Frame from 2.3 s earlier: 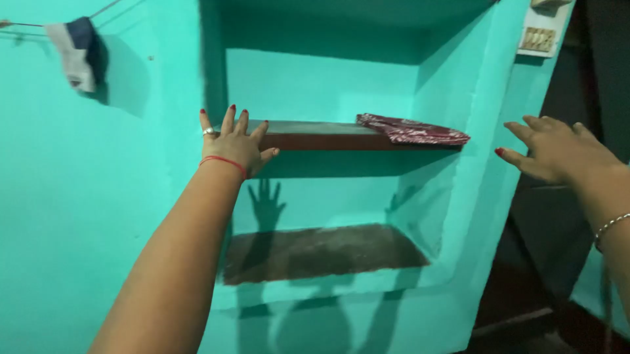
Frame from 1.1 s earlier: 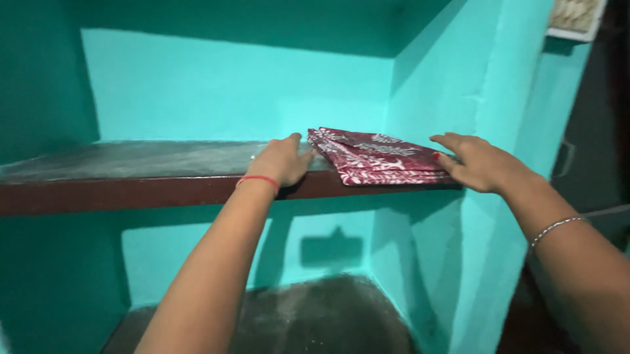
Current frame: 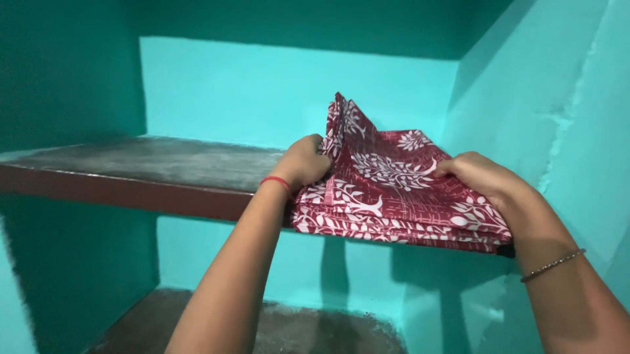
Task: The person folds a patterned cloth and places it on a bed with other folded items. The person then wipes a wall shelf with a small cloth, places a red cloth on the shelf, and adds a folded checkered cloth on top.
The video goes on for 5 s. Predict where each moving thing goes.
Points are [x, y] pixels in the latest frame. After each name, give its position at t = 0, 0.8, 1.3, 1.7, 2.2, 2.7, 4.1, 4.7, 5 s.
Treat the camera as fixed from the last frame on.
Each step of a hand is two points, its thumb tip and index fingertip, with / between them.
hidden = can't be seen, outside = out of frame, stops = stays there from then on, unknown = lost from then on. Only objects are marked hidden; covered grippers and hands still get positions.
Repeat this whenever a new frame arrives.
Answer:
maroon cloth with white tree print: [394, 182] [275, 214] outside hidden hidden hidden hidden hidden hidden
left hand: [324, 158]/[322, 140] [152, 237]/[149, 205] outside unknown
right hand: [438, 170]/[434, 182] [334, 242]/[336, 169] outside outside unknown

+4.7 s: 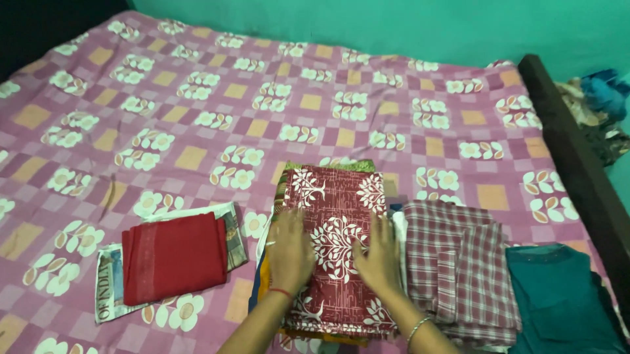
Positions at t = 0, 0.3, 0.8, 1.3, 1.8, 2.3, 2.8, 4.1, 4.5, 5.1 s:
small multicolored striped cloth: outside outside outside outside outside outside [611, 349] hidden hidden hidden
left hand: [307, 234]/[301, 207] [331, 245]/[327, 220] [329, 245]/[326, 220] [332, 252]/[325, 228] [501, 334]/[498, 297] outside outside unknown
right hand: [354, 240]/[375, 210] [338, 246]/[345, 219] [336, 248]/[343, 220] [370, 279]/[375, 244] outside outside outside unknown

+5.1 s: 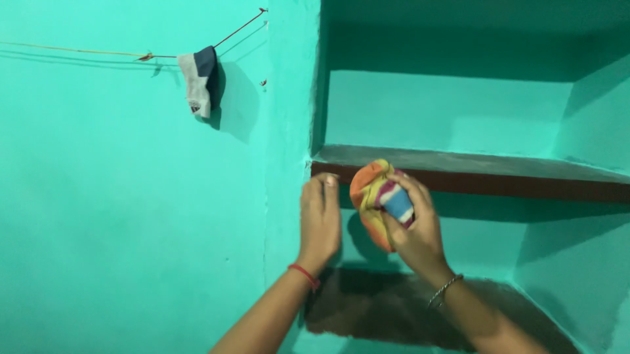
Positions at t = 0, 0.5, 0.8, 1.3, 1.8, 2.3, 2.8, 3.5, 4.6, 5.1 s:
small multicolored striped cloth: [381, 204] [359, 158] [345, 159] [335, 155] [344, 156] [376, 162] [361, 170] [344, 153] [418, 157] [394, 151]
left hand: [329, 180]/[333, 180] [341, 141]/[338, 116] [331, 149]/[330, 124] [332, 145]/[332, 122] [331, 144]/[333, 120] [344, 146]/[349, 121] [362, 135]/[342, 132] [358, 171]/[354, 172] [358, 166]/[354, 170] [362, 161]/[354, 165]
right hand: [384, 211]/[390, 175] [363, 175]/[359, 150] [349, 163]/[352, 171] [334, 157]/[332, 153] [340, 158]/[338, 162] [384, 162]/[379, 164] [354, 163]/[347, 169] [344, 154]/[338, 152] [417, 156]/[415, 159] [392, 156]/[390, 161]

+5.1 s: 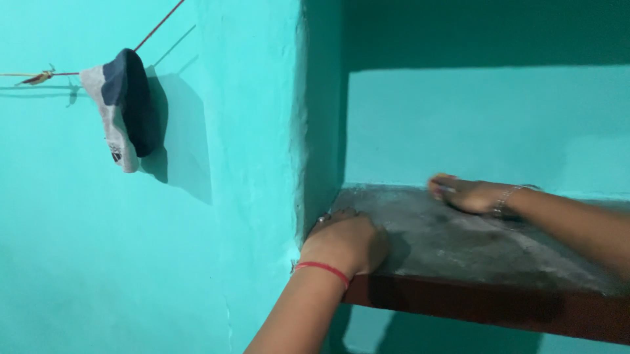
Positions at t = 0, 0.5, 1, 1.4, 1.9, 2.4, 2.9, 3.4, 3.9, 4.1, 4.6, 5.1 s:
small multicolored striped cloth: [441, 187] [374, 207] [505, 220] [536, 218] [388, 223] [584, 243] outside [495, 240] [434, 203] [428, 194] [509, 212] [621, 244]
left hand: [374, 229]/[364, 228] [362, 214]/[347, 205] [358, 222]/[350, 231] [360, 213]/[354, 222] [365, 205]/[361, 211] [378, 216]/[359, 234] [410, 238]/[380, 231] [454, 232]/[423, 211] [440, 228]/[425, 200] [435, 225]/[417, 206] [440, 227]/[423, 217] [610, 267]/[581, 254]
right hand: [438, 195]/[435, 199] [377, 211]/[367, 207] [538, 231]/[513, 221] [540, 222]/[529, 217] [378, 231]/[372, 221] [621, 257]/[589, 236] outside [520, 251]/[472, 211] [439, 208]/[414, 192] [432, 200]/[425, 184] [524, 225]/[500, 208] outside/[596, 239]

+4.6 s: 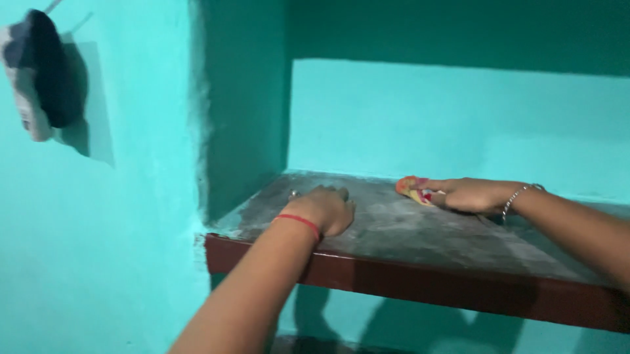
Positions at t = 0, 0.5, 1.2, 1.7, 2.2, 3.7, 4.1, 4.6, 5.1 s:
small multicolored striped cloth: [417, 191] [481, 211] [444, 202] [459, 206] [566, 209] [477, 201] [556, 199] [587, 225] [566, 216]
left hand: [349, 202]/[342, 195] [470, 229]/[459, 222] [424, 220]/[431, 199] [437, 215]/[429, 212] [529, 219]/[519, 215] [458, 209]/[460, 206] [537, 211]/[516, 209] [535, 226]/[537, 226] [534, 220]/[540, 216]
right hand: [426, 201]/[413, 188] [482, 221]/[466, 208] [458, 207]/[432, 192] [473, 210]/[465, 206] [584, 215]/[551, 208] [496, 201]/[479, 197] [576, 204]/[547, 197] [609, 230]/[579, 229] [593, 226]/[575, 220]

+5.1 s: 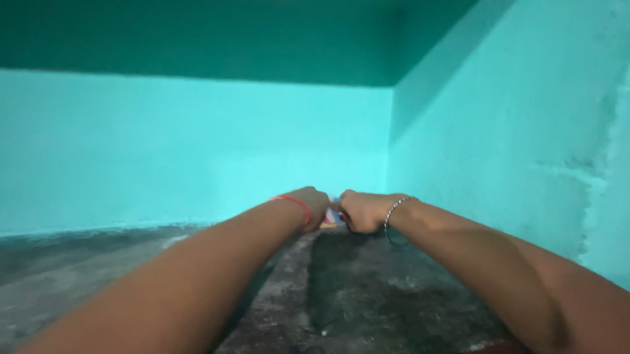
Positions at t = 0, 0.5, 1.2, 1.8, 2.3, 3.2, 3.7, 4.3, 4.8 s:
small multicolored striped cloth: [333, 214] [392, 222] [414, 229] [384, 217] [379, 209] [475, 290] [387, 266] [339, 250] [189, 273]
left hand: [308, 222]/[317, 217] [379, 239]/[361, 235] [399, 222]/[401, 215] [375, 220]/[386, 211] [369, 213]/[381, 201] [431, 308]/[429, 280] [373, 286]/[361, 272] [329, 274]/[312, 254] [160, 314]/[154, 269]
right hand: [348, 221]/[341, 217] [415, 221]/[392, 227] [430, 227]/[419, 223] [402, 221]/[403, 219] [393, 221]/[407, 212] [481, 290]/[464, 280] [391, 275]/[394, 281] [331, 248]/[331, 250] [197, 289]/[214, 281]

